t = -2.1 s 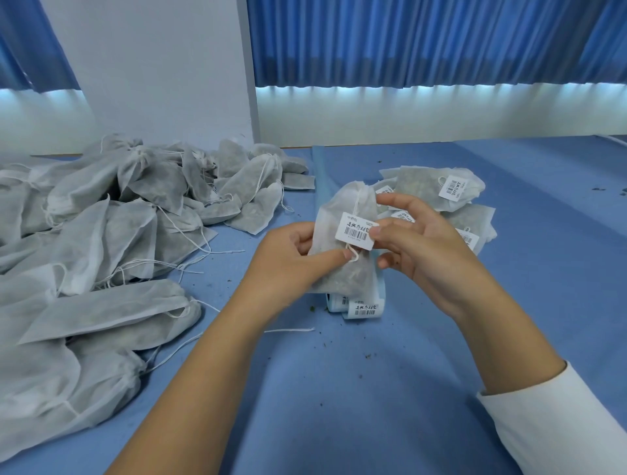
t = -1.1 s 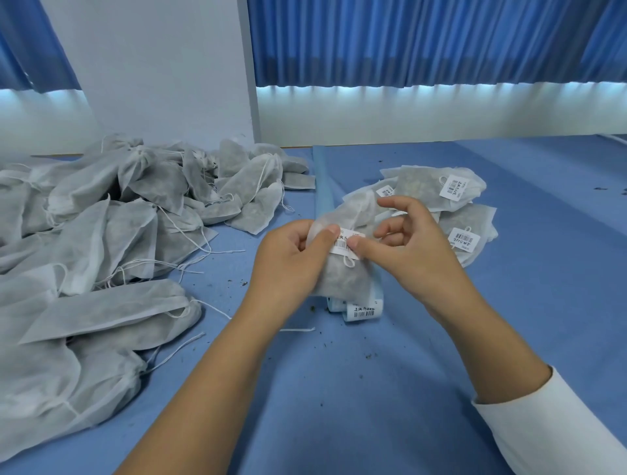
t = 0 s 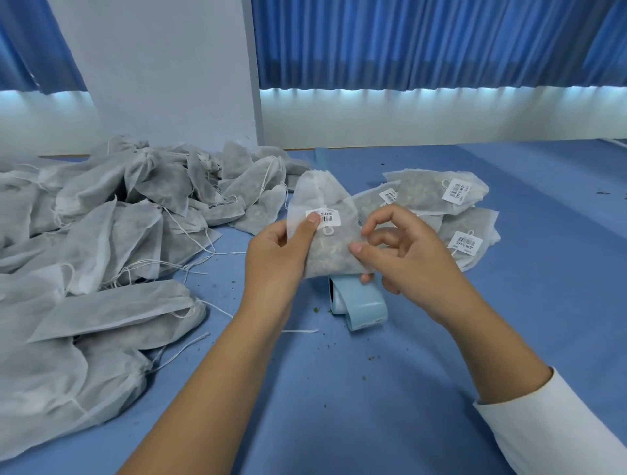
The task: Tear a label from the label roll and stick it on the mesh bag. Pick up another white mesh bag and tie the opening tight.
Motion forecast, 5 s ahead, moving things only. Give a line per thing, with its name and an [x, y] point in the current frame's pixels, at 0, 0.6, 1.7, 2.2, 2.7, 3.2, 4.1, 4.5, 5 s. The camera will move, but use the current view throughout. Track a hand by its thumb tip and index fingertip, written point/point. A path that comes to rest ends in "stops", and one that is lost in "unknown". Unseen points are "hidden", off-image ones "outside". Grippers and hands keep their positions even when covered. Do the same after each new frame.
white mesh bag: [325, 227] [381, 175] stops
white mesh bag: [262, 211] [262, 211] [287, 230] [307, 223] [319, 278] [293, 279] [326, 277] [309, 297] [316, 296]
left hand: [308, 213]/[317, 232] [270, 246]/[263, 242] [265, 201]/[260, 178] [268, 198]/[270, 180] [361, 247]/[362, 225] [322, 223]/[333, 234] [329, 208]/[351, 206] [354, 255]/[355, 267] [343, 220]/[343, 248]
right hand: [351, 244]/[365, 233] [371, 234]/[363, 213] [366, 235]/[359, 218] [368, 224]/[359, 223] [354, 233]/[345, 230] [359, 236]/[351, 241] [363, 228]/[359, 235] [365, 233]/[360, 237] [373, 222]/[384, 205]

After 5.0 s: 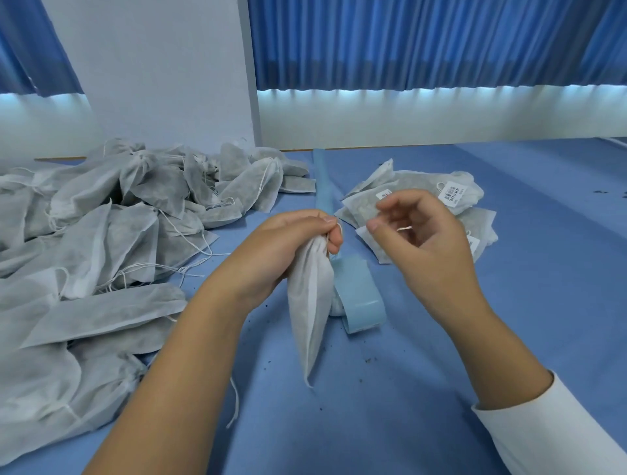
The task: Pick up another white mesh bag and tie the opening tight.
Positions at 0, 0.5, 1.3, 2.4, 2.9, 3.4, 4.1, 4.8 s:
white mesh bag: [311, 299] [316, 305] [313, 306] [312, 305] [323, 304] [303, 320] [320, 317] [303, 260]
left hand: [338, 222]/[338, 250] [342, 231]/[345, 259] [343, 234]/[338, 247] [339, 237]/[342, 253] [335, 229]/[344, 247] [339, 235]/[346, 247] [333, 219]/[349, 227] [298, 200]/[298, 213]
right hand: [369, 223]/[379, 207] [345, 246]/[368, 237] [348, 247]/[354, 235] [339, 251]/[339, 239] [350, 236]/[349, 232] [365, 223]/[365, 223] [389, 211]/[385, 210] [340, 245]/[330, 242]

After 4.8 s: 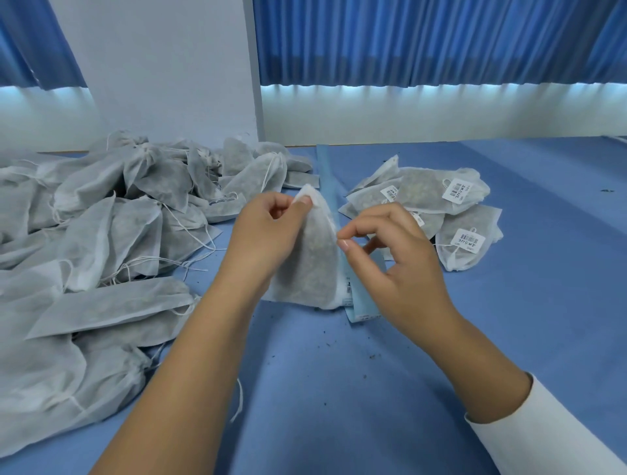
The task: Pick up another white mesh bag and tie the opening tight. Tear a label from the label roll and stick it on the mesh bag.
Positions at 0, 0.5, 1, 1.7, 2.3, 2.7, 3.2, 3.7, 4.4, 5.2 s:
white mesh bag: [309, 255] [322, 244] [301, 237] [309, 277] [307, 282] stops
light blue label roll: [360, 298] [360, 298] [360, 298] [361, 282] [356, 275] [354, 274] [356, 275] [359, 276] [358, 276] [367, 304]
white barcode label: hidden hidden hidden hidden [353, 260] [353, 260] [355, 261] [357, 261] [357, 263] [379, 208]
left hand: [303, 195]/[303, 208] [318, 184]/[310, 200] [298, 199]/[296, 204] [333, 234]/[335, 238] [322, 234]/[327, 243] [318, 238]/[317, 250] [322, 238]/[322, 250] [323, 237]/[320, 253] [322, 237]/[316, 254] [324, 239]/[322, 254]
right hand: [346, 240]/[336, 237] [346, 236]/[340, 232] [372, 258]/[368, 203] [358, 239]/[353, 248] [348, 256]/[346, 229] [359, 254]/[351, 243] [362, 255]/[357, 243] [364, 258]/[361, 249] [365, 254]/[363, 252] [387, 218]/[392, 210]

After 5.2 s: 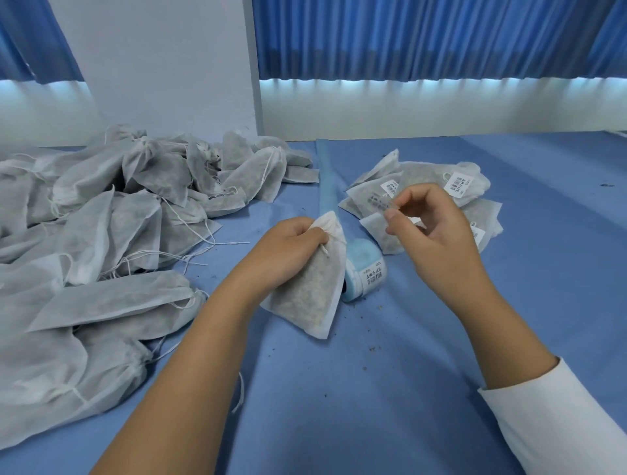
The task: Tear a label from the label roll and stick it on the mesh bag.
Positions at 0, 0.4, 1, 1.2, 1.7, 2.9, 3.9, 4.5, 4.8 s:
white mesh bag: [310, 279] [328, 235] [349, 221] [346, 227] [356, 246] [360, 245] [340, 230] [484, 179] [484, 179]
white barcode label: [379, 201] [402, 160] [429, 150] [389, 182] [363, 217] [359, 220] [329, 203] hidden hidden
left hand: [325, 232]/[322, 247] [333, 193]/[337, 198] [349, 211]/[340, 202] [344, 212]/[337, 204] [359, 229]/[361, 221] [350, 212]/[362, 221] [311, 195]/[323, 211] [233, 243]/[222, 243] [225, 247]/[210, 242]
right hand: [387, 211]/[392, 203] [345, 238]/[390, 169] [372, 211]/[411, 163] [401, 195]/[402, 189] [371, 217]/[382, 202] [360, 221]/[389, 193] [354, 236]/[367, 209] [373, 220]/[369, 194] [367, 229]/[358, 206]

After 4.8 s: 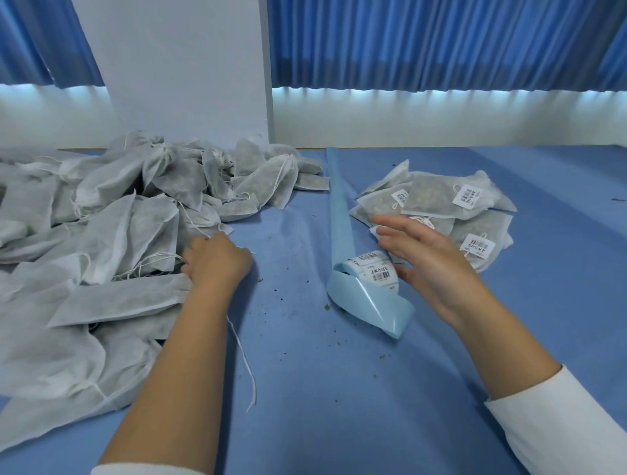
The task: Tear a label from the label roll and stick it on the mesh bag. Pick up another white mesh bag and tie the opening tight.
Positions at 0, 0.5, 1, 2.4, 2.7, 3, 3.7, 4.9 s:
white mesh bag: [196, 230] [195, 237] [237, 269] [328, 273] [338, 277] [341, 292] [349, 294] [349, 303]
left hand: [238, 251]/[223, 246] [283, 225]/[275, 209] [373, 241]/[389, 243] [346, 226]/[359, 233] [352, 221]/[365, 216] [359, 245]/[373, 257] [354, 232]/[366, 239] [359, 237]/[359, 250]
right hand: [379, 237]/[371, 215] [376, 243]/[366, 225] [367, 247]/[354, 253] [354, 243]/[347, 238] [360, 244]/[350, 240] [374, 229]/[373, 233] [367, 245]/[388, 246] [365, 245]/[361, 244]

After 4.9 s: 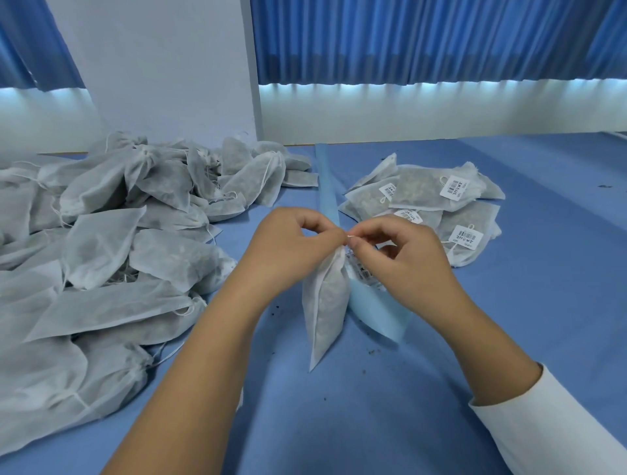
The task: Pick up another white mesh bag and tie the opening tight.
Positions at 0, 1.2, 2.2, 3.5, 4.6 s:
white mesh bag: [325, 301] [327, 293] [321, 308] [310, 271] [339, 224]
left hand: [344, 233]/[344, 246] [349, 220]/[359, 230] [352, 228]/[360, 240] [292, 220]/[304, 182] [336, 193]/[322, 228]
right hand: [350, 241]/[345, 239] [353, 229]/[350, 228] [385, 205]/[382, 208] [344, 235]/[342, 238] [359, 220]/[359, 221]

